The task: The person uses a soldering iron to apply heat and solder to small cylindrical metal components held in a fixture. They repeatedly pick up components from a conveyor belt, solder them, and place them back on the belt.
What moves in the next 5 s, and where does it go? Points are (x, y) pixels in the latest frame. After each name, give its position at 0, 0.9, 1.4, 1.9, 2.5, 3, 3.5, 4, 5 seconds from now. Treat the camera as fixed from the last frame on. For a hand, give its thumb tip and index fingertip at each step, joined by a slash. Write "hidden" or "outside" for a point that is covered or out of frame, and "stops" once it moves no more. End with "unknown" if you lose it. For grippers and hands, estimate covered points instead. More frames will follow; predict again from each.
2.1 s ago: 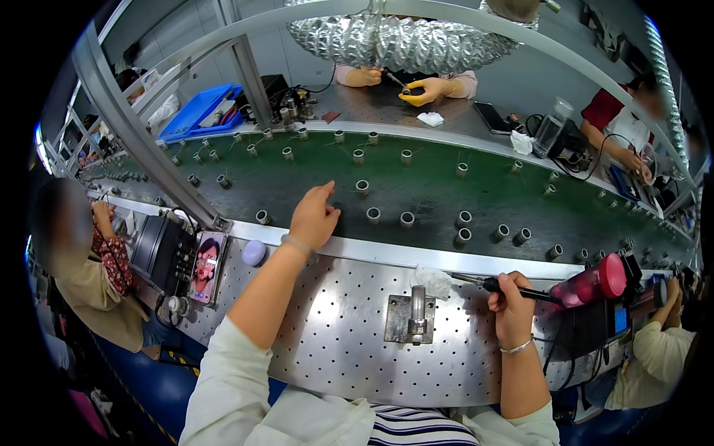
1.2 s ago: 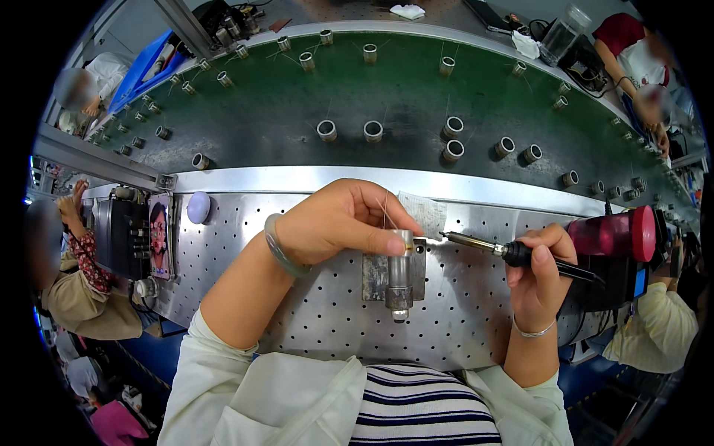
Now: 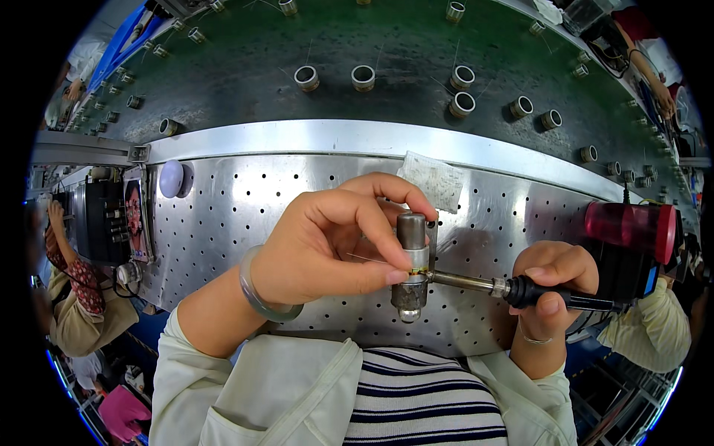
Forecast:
black-handled soldering iron: (522, 291) (523, 290) (521, 292) (541, 279) (532, 282) (527, 280) (525, 287) (527, 282) (563, 250)
small metal cylinder with wire leads: (414, 263) (414, 262) (417, 262) (420, 261) (420, 258) (422, 257) (423, 256) (423, 255) (373, 113)
left hand: (400, 282)/(398, 268) (398, 262)/(427, 213) (408, 262)/(433, 181) (400, 251)/(430, 169) (409, 268)/(430, 181) (408, 264)/(430, 181) (416, 267)/(433, 183) (413, 267)/(429, 183) (382, 147)/(394, 85)
right hand: (538, 303)/(543, 271) (531, 304)/(543, 272) (527, 311)/(538, 274) (567, 289)/(558, 260) (553, 290)/(551, 257) (545, 296)/(545, 262) (533, 305)/(541, 271) (544, 298)/(546, 262) (591, 246)/(574, 240)

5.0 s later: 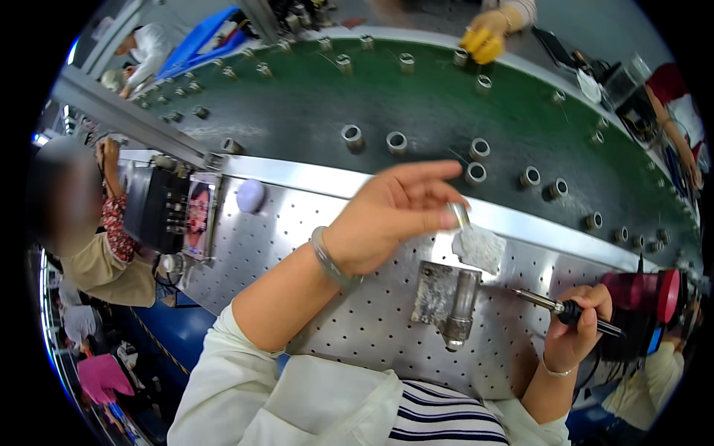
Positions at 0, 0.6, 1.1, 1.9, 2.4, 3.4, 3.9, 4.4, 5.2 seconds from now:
black-handled soldering iron: (569, 312) (553, 305) (553, 308) (530, 333) (529, 332) (530, 332) (531, 333) (545, 329) (541, 327)
small metal cylinder with wire leads: (461, 216) (293, 121) stops
small metal cylinder with wire leads: (397, 143) (397, 143) (433, 206) (457, 305) (459, 306) (463, 305) (464, 303) (468, 303) (472, 302)
left hand: (446, 221)/(459, 170) (271, 80)/(259, 65) (428, 221)/(439, 199) (448, 312)/(471, 283) (441, 319)/(447, 304) (440, 319)/(445, 304) (455, 302)/(483, 253) (458, 313)/(486, 253) (460, 308)/(482, 253)
right hand: (590, 310)/(580, 305) (573, 302)/(565, 297) (572, 306)/(562, 300) (542, 336)/(543, 323) (543, 339)/(542, 320) (541, 342)/(544, 320) (536, 345)/(547, 320) (558, 334)/(558, 319) (556, 333)/(555, 312)

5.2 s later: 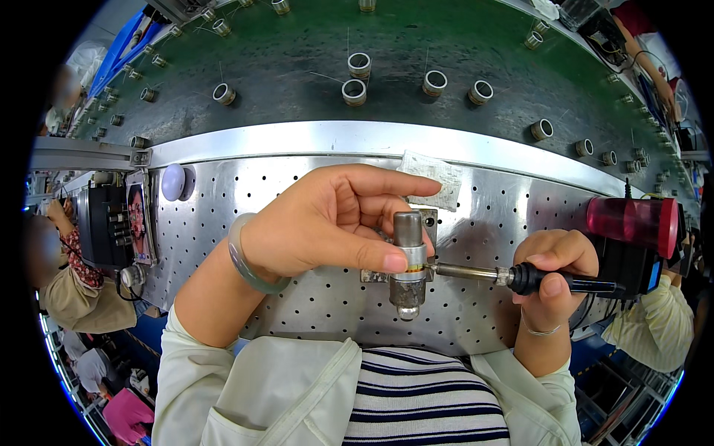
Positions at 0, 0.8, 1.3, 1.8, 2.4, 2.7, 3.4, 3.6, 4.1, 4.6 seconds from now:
black-handled soldering iron: (524, 279) (521, 281) (529, 279) (543, 272) (547, 243) (554, 241) (554, 243) (553, 249) (555, 247) (550, 255)
small metal cylinder with wire leads: (412, 261) (417, 259) (419, 258) (421, 258) (163, 80) stops
small metal cylinder with wire leads: (358, 65) (358, 65) (358, 65) (358, 65) (358, 65) (358, 65) (358, 65) (358, 65) (364, 92) (421, 261)
left hand: (405, 267)/(431, 188) (407, 266)/(435, 185) (415, 266)/(435, 185) (413, 265)/(442, 183) (181, 77)/(174, 71) (221, 92)/(212, 83) (334, 106)/(313, 80) (326, 94)/(295, 65) (361, 105)/(362, 85) (425, 247)/(443, 219)
right hand: (545, 287)/(541, 256) (532, 293)/(540, 264) (547, 293)/(548, 259) (567, 272)/(558, 252) (574, 238)/(561, 233) (578, 235)/(564, 231) (579, 237)/(564, 234) (578, 245)/(563, 239) (581, 243)/(565, 237) (576, 251)/(561, 242)

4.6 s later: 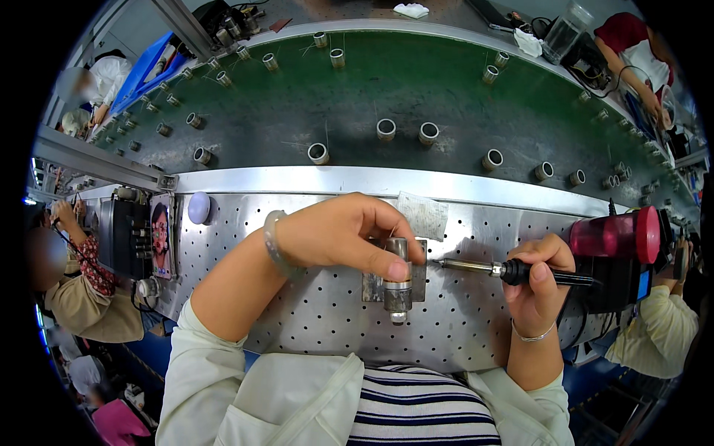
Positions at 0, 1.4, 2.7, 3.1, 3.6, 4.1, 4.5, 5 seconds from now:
black-handled soldering iron: (515, 272) (493, 294) (497, 294) (499, 293) (498, 293) (512, 287) (498, 288) (497, 286)
left hand: (404, 266)/(423, 247) (392, 291)/(390, 276) (397, 291)/(393, 274) (394, 282)/(407, 254) (405, 270)/(427, 219) (406, 282)/(428, 219) (404, 279)/(424, 222) (401, 279)/(424, 220)
right hand: (537, 266)/(526, 261) (505, 306)/(510, 278) (502, 312)/(510, 279) (502, 309)/(511, 278) (502, 308)/(512, 278) (526, 294)/(524, 271) (513, 297)/(513, 272) (513, 294)/(511, 270)

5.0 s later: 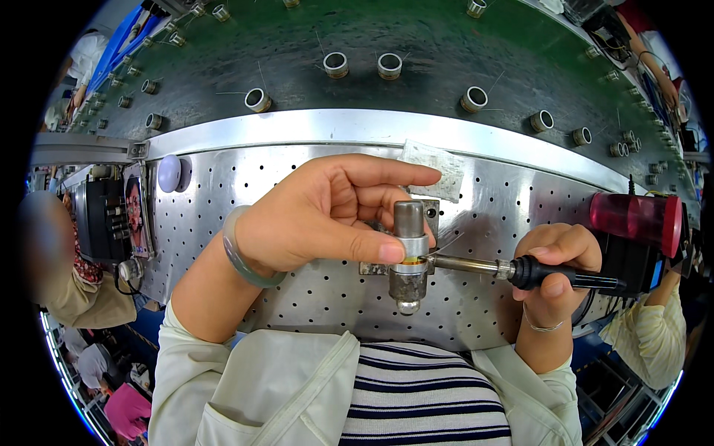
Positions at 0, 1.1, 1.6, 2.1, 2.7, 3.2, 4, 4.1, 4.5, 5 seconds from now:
black-handled soldering iron: (525, 272) (520, 279) (560, 245) (554, 242) (551, 250) (538, 272) (522, 277) stops
small metal cylinder with wire leads: (412, 253) (407, 252) (379, 150) (169, 72) stops
small metal cylinder with wire leads: (336, 65) (336, 65) (336, 65) (336, 65) (389, 176) (410, 262) (408, 252) stops
left hand: (400, 261)/(430, 177) (404, 263)/(423, 178) (374, 155)/(402, 99) (205, 55)/(191, 40) (375, 187)/(386, 160) (402, 251)/(438, 195) (403, 257)/(436, 206) (402, 256)/(437, 205) (406, 255)/(440, 201) (405, 253)/(440, 197)
right hand: (546, 287)/(543, 252) (532, 299)/(542, 260) (591, 245)/(574, 232) (579, 240)/(564, 229) (580, 250)/(563, 236) (560, 274)/(554, 255) (530, 292)/(540, 259) stops

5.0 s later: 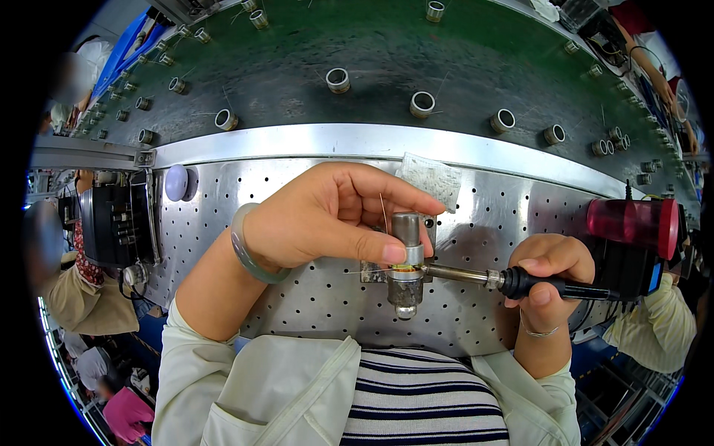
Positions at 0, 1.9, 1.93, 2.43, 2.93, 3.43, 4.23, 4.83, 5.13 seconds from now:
black-handled soldering iron: (517, 282) (522, 277) (521, 277) (518, 281) (520, 280) (539, 267) (545, 250) (542, 256) (540, 265)
small metal cylinder with wire leads: (408, 261) (414, 258) (414, 258) (414, 258) (414, 258) (413, 256) (190, 73) stops
small metal cylinder with wire leads: (337, 80) (337, 80) (337, 80) (337, 80) (337, 80) (337, 80) (337, 80) (416, 205) (432, 266)
left hand: (403, 261)/(436, 208) (401, 267)/(419, 233) (401, 267)/(419, 233) (403, 270)/(428, 219) (402, 268)/(427, 212) (405, 264)/(439, 200) (286, 85)/(298, 52) (412, 210)/(427, 184) (417, 253)/(451, 206)
right hand: (525, 296)/(534, 266) (537, 288)/(539, 259) (536, 289)/(539, 260) (525, 295)/(536, 264) (531, 296)/(539, 262) (566, 272)/(556, 250) (570, 252)/(557, 237) (566, 255)/(555, 242) (561, 265)/(554, 250)

